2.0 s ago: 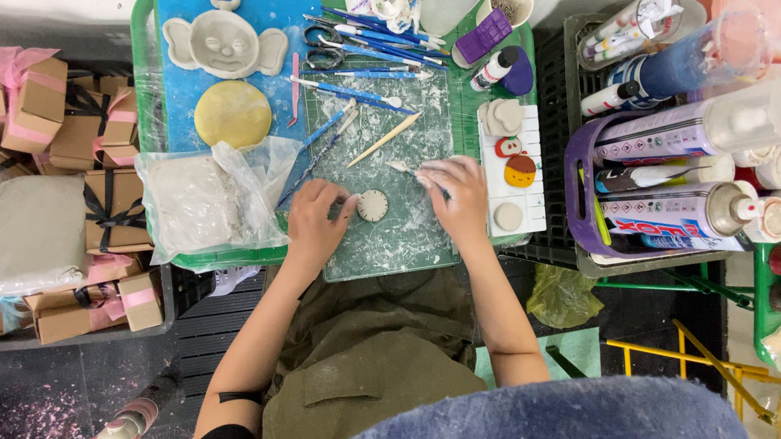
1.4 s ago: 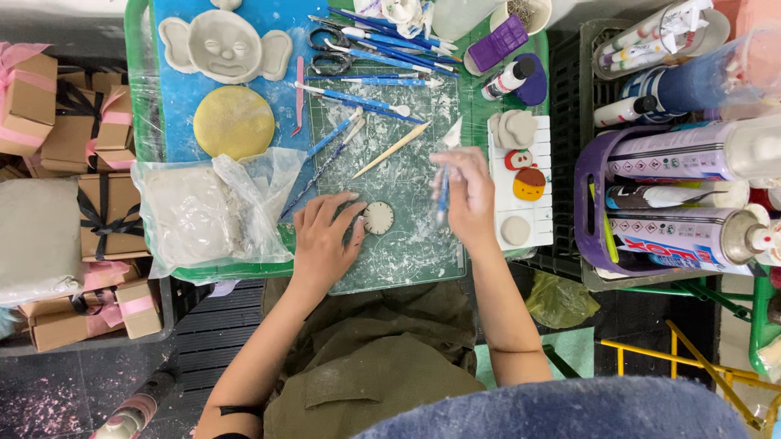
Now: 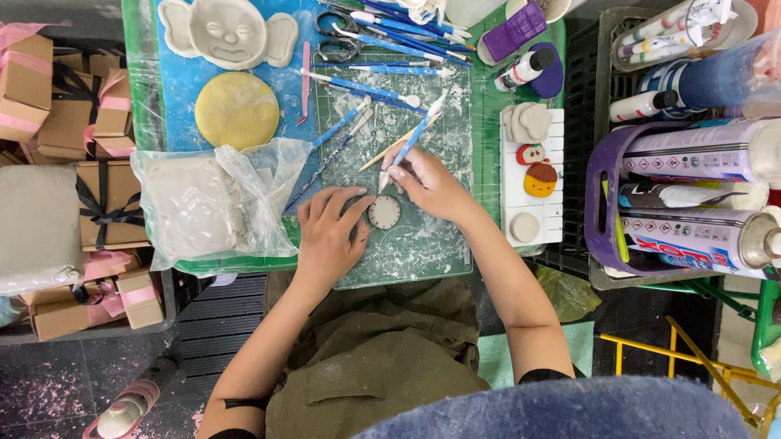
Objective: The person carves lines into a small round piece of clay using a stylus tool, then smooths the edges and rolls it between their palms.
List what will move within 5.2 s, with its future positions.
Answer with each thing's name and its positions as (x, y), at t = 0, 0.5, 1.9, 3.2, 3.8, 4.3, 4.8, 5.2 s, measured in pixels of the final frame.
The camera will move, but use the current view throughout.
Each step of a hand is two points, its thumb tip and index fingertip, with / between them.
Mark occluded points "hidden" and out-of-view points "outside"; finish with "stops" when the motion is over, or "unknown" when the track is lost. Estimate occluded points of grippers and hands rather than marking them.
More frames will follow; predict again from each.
blue stylus with white tips: (412, 140) (430, 148) (462, 161) (440, 228) (430, 238) (441, 240) stops
left hand: (359, 220)/(370, 199) (363, 222)/(375, 197) (379, 222)/(384, 192) (377, 235)/(364, 181) (373, 233)/(353, 177) (381, 240)/(370, 191) (406, 254)/(393, 203) (407, 253)/(387, 198)
right hand: (392, 172)/(386, 166) (406, 175)/(403, 170) (428, 182)/(426, 172) (422, 213)/(416, 198) (415, 213)/(415, 211) (424, 217)/(424, 212) stops

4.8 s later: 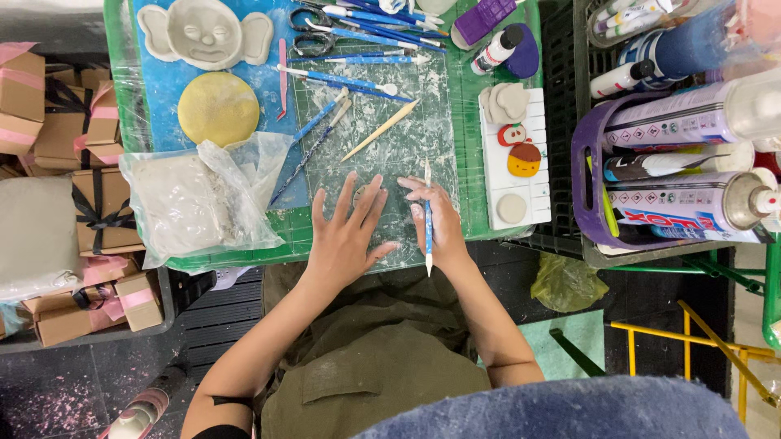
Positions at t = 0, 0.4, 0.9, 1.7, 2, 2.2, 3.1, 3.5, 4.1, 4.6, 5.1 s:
blue stylus with white tips: (428, 223) (427, 224) (424, 198) (409, 186) (409, 186) (409, 186) (402, 186) (403, 151) (417, 232) (421, 242) (393, 244)
left hand: (396, 244)/(378, 193) (396, 243)/(373, 189) (398, 247)/(366, 182) (372, 262)/(356, 208) (374, 265)/(353, 207) (380, 268)/(360, 215) (362, 244)/(323, 192) (365, 250)/(329, 194) (382, 246)/(374, 217) (360, 235)/(356, 208) (342, 210)/(336, 182)
right hand: (414, 204)/(411, 196) (413, 203)/(411, 196) (431, 190)/(412, 164) (384, 238)/(363, 214) (398, 222)/(397, 199) (417, 210)/(424, 209) (398, 186)/(395, 177) (384, 168)/(378, 170) (400, 232)/(394, 223) (407, 245)/(404, 234) (383, 243)/(384, 238)

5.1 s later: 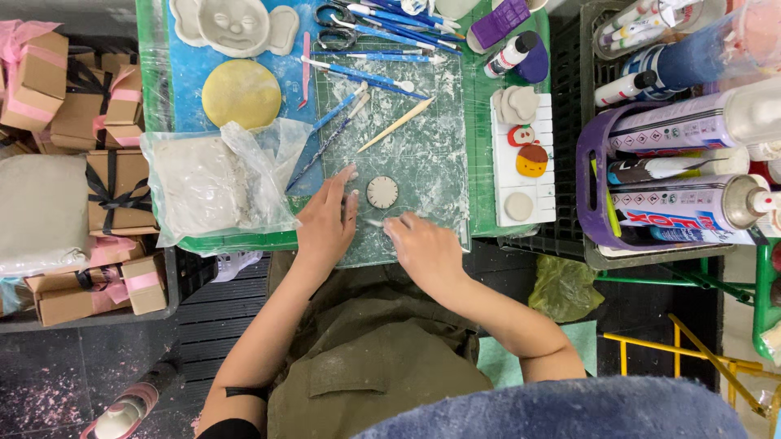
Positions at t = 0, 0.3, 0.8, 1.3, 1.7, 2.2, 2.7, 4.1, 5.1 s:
blue stylus with white tips: (403, 229) (401, 226) (440, 227) (430, 170) (440, 169) (444, 164) (423, 137) (440, 143) (433, 173)
left hand: (354, 194)/(350, 166) (350, 192)/(348, 166) (351, 192)/(349, 166) (372, 201)/(352, 158) (390, 189)/(365, 146) (379, 181)/(356, 142) (391, 232)/(376, 183) (382, 221)/(364, 177) (377, 202)/(369, 196)
right hand: (391, 230)/(393, 226) (386, 227)/(386, 219) (412, 225)/(415, 224) (408, 195)/(406, 196) (417, 191)/(415, 192) (422, 189)/(420, 190) (408, 166)/(408, 172) (417, 169)/(408, 166) (411, 192)/(408, 184)

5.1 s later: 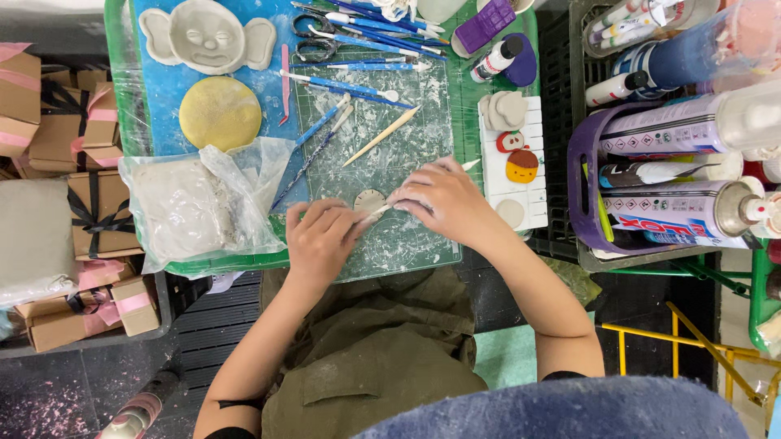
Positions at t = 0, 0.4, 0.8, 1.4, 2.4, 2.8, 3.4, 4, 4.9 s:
blue stylus with white tips: (421, 191) (419, 167) (403, 155) (405, 251) (414, 187) (412, 208) stops
left hand: (366, 220)/(358, 216) (346, 213)/(328, 218) (324, 205)/(328, 192) (342, 219)/(331, 192) (328, 205)/(324, 203) (329, 203)/(326, 196) (314, 240)/(310, 214) (220, 215)/(197, 214) (171, 216)/(180, 228)
right hand: (400, 208)/(397, 201) (391, 179)/(388, 175) (376, 178)/(377, 181) (390, 239)/(394, 234) (406, 176)/(413, 139) (358, 210)/(368, 167) (360, 217)/(379, 169) (369, 216)/(373, 179) (228, 204)/(229, 190)

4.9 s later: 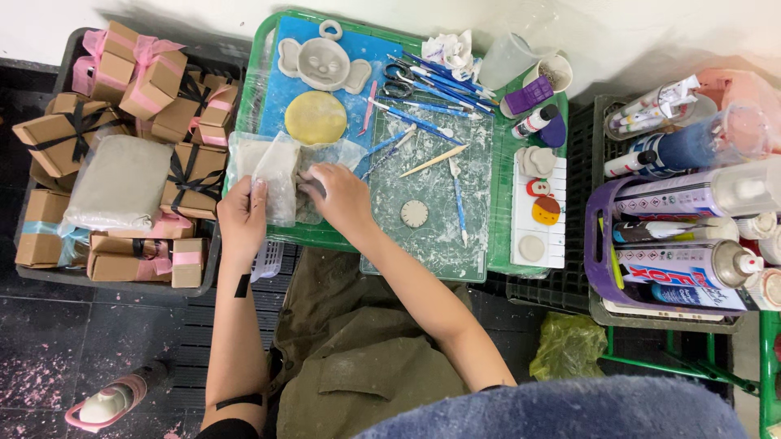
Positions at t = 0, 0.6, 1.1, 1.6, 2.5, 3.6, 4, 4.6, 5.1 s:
blue stylus with white tips: (459, 201) (459, 201) (459, 201) (459, 201) (478, 190) (508, 96) stops
small lump of clay: hidden hidden (391, 210) (406, 250) hidden (443, 211) (461, 182) (502, 123) (522, 51)
wooden modeling tool: (434, 160) (434, 160) (434, 160) (434, 160) (450, 155) (457, 78) stops
left hand: (261, 182)/(263, 195) (298, 188)/(285, 189) (347, 206)/(312, 172) (401, 255)/(408, 232) (412, 195)/(409, 184) (437, 213)/(439, 213) (451, 199)/(457, 186) (460, 136)/(470, 127) (473, 95)/(478, 87)
right hand: (303, 188)/(307, 176) (313, 187)/(315, 182) (373, 211)/(372, 201) (408, 255)/(399, 239) (460, 215)/(463, 199) (443, 216)/(448, 194) (467, 185)/(466, 167) (505, 137)/(502, 118) (518, 57)/(519, 52)

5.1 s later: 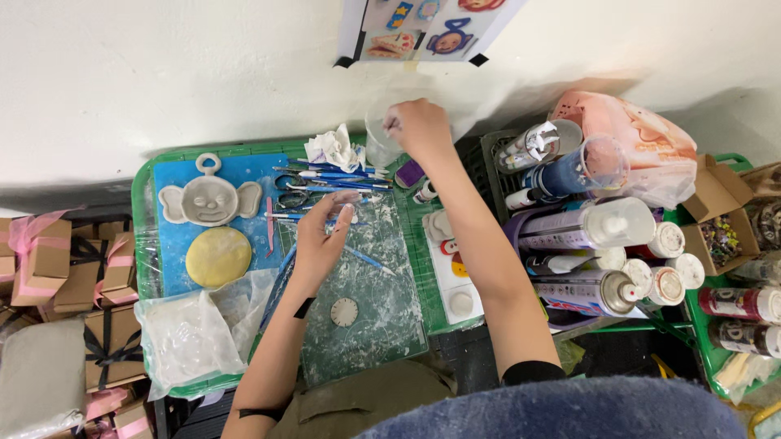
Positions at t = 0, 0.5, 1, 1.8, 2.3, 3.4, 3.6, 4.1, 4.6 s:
small lump of clay: (390, 127) (395, 131) (399, 136) (383, 280) stops
left hand: (349, 206)/(352, 193) (333, 209)/(334, 194) (332, 233)/(336, 218) (339, 247)/(337, 235) stops
right hand: (389, 133)/(389, 128) (388, 123)/(391, 120) (398, 133)/(407, 126) (375, 282)/(380, 279) (378, 284)/(387, 282) (390, 289)/(389, 271) (383, 286)/(382, 279) (383, 285)/(393, 260) (382, 285)/(391, 266)

